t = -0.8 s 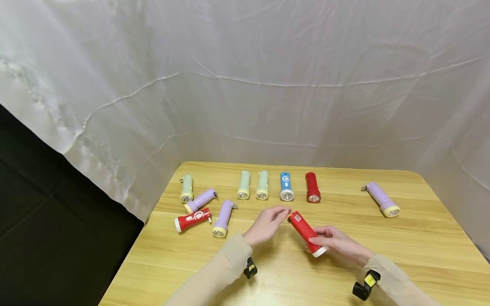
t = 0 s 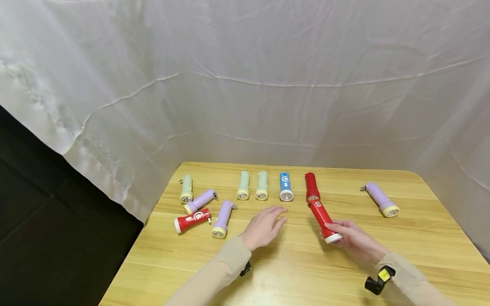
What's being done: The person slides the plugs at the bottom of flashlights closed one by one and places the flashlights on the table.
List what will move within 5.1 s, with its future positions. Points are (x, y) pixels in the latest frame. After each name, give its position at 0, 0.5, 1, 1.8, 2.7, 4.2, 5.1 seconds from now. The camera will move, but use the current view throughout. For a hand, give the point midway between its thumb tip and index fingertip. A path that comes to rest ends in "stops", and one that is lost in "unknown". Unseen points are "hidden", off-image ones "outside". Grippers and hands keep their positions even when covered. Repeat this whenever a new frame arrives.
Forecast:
red flashlight with white rim: (325, 221) (337, 206) (348, 194) (345, 189) (345, 192) (342, 187) (341, 188)
left hand: (288, 214) (289, 220) (304, 222) (312, 227) stops
right hand: (327, 226) (338, 212) (346, 198) (345, 195) (348, 194) (343, 197) (349, 199)

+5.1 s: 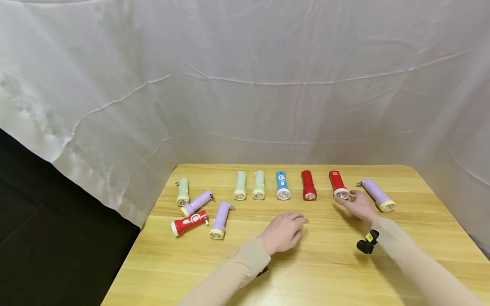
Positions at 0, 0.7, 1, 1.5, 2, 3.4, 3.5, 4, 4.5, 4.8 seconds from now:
purple flashlight with yellow rim: (377, 194) (377, 194) (377, 194) (376, 192) (377, 194) (352, 188) (349, 189) (323, 199) (303, 211) (302, 211)
left hand: (306, 225) (317, 225) (317, 225) (317, 226) (315, 226) (304, 216) (302, 215) (292, 201) (286, 190) (289, 193)
right hand: (345, 195) (376, 184) (370, 188) (364, 195) (366, 200) (353, 184) (347, 185) (322, 199) (302, 210) (302, 210)

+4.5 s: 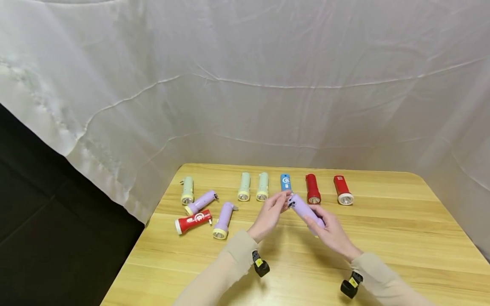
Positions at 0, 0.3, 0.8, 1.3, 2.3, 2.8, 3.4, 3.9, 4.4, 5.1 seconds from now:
left hand: (290, 193) (293, 195) (295, 198) (294, 199) (294, 200) (294, 200) (294, 201) (292, 201) (291, 201) (296, 207)

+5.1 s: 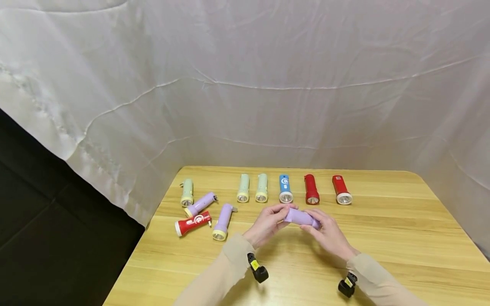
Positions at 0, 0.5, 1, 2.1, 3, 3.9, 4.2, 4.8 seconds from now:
purple flashlight with yellow rim: (303, 219) (302, 219) (301, 221) (300, 231) (317, 230) (353, 226) (355, 233) (355, 235)
left hand: (294, 207) (294, 207) (292, 206) (294, 208) (293, 206) (299, 216) stops
right hand: (303, 218) (302, 218) (299, 223) (300, 236) (316, 232) (352, 229) (355, 233) (356, 231)

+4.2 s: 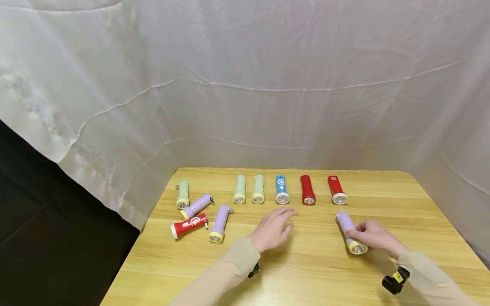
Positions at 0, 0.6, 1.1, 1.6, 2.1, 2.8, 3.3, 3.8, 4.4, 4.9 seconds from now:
right hand: (351, 233) (352, 231) (350, 231) (350, 233) (350, 233) (351, 229) (350, 219) (342, 209) (315, 209) (292, 213)

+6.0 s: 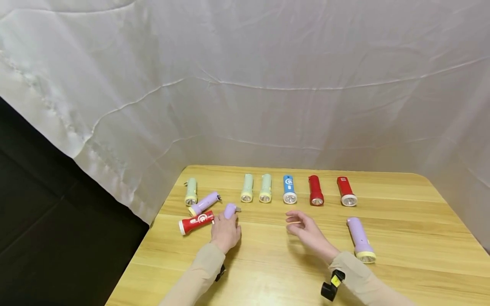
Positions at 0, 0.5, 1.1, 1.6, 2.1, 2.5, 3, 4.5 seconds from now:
purple flashlight with yellow rim: (227, 219) (233, 218) (255, 212) (271, 213) (283, 215) (288, 215) stops
left hand: (240, 221) (246, 221) (266, 212) (277, 211) (286, 218) stops
right hand: (288, 221) (291, 222) (300, 219) (307, 210) (309, 202) (306, 202) (305, 201) (301, 202)

